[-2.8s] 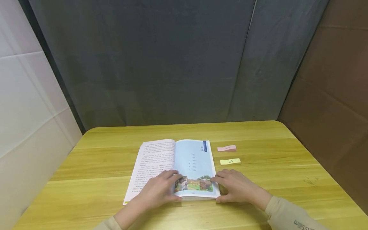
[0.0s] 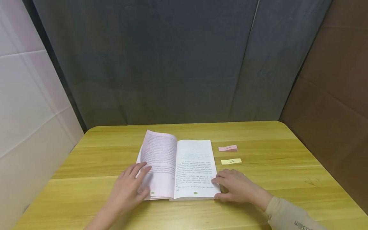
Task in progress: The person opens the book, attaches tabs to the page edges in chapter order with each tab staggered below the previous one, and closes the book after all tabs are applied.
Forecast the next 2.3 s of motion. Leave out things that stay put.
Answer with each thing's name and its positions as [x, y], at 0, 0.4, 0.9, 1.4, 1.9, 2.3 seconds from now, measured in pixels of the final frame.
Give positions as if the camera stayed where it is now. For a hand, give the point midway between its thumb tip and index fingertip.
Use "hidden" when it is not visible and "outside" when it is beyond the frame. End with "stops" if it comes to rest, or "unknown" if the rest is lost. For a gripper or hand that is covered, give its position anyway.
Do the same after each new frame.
left hand: [141, 175] [139, 185] [147, 178] [148, 179] stops
right hand: [205, 188] [205, 188] [205, 186] [202, 181] [188, 161] [176, 154]

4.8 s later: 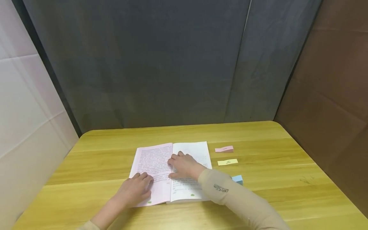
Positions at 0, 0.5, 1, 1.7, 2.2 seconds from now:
right hand: [161, 170] [161, 170] [160, 180] [160, 182] [160, 187]

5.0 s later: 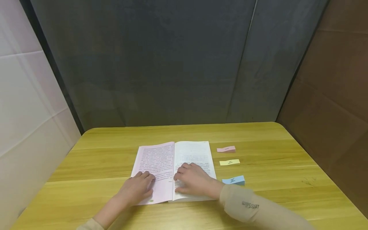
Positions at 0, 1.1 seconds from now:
right hand: [168, 185] [201, 167]

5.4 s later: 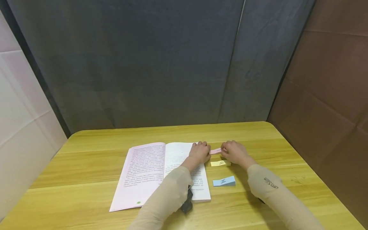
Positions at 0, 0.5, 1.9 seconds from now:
pink sticky tab pad: [216, 151] [216, 151] [210, 156]

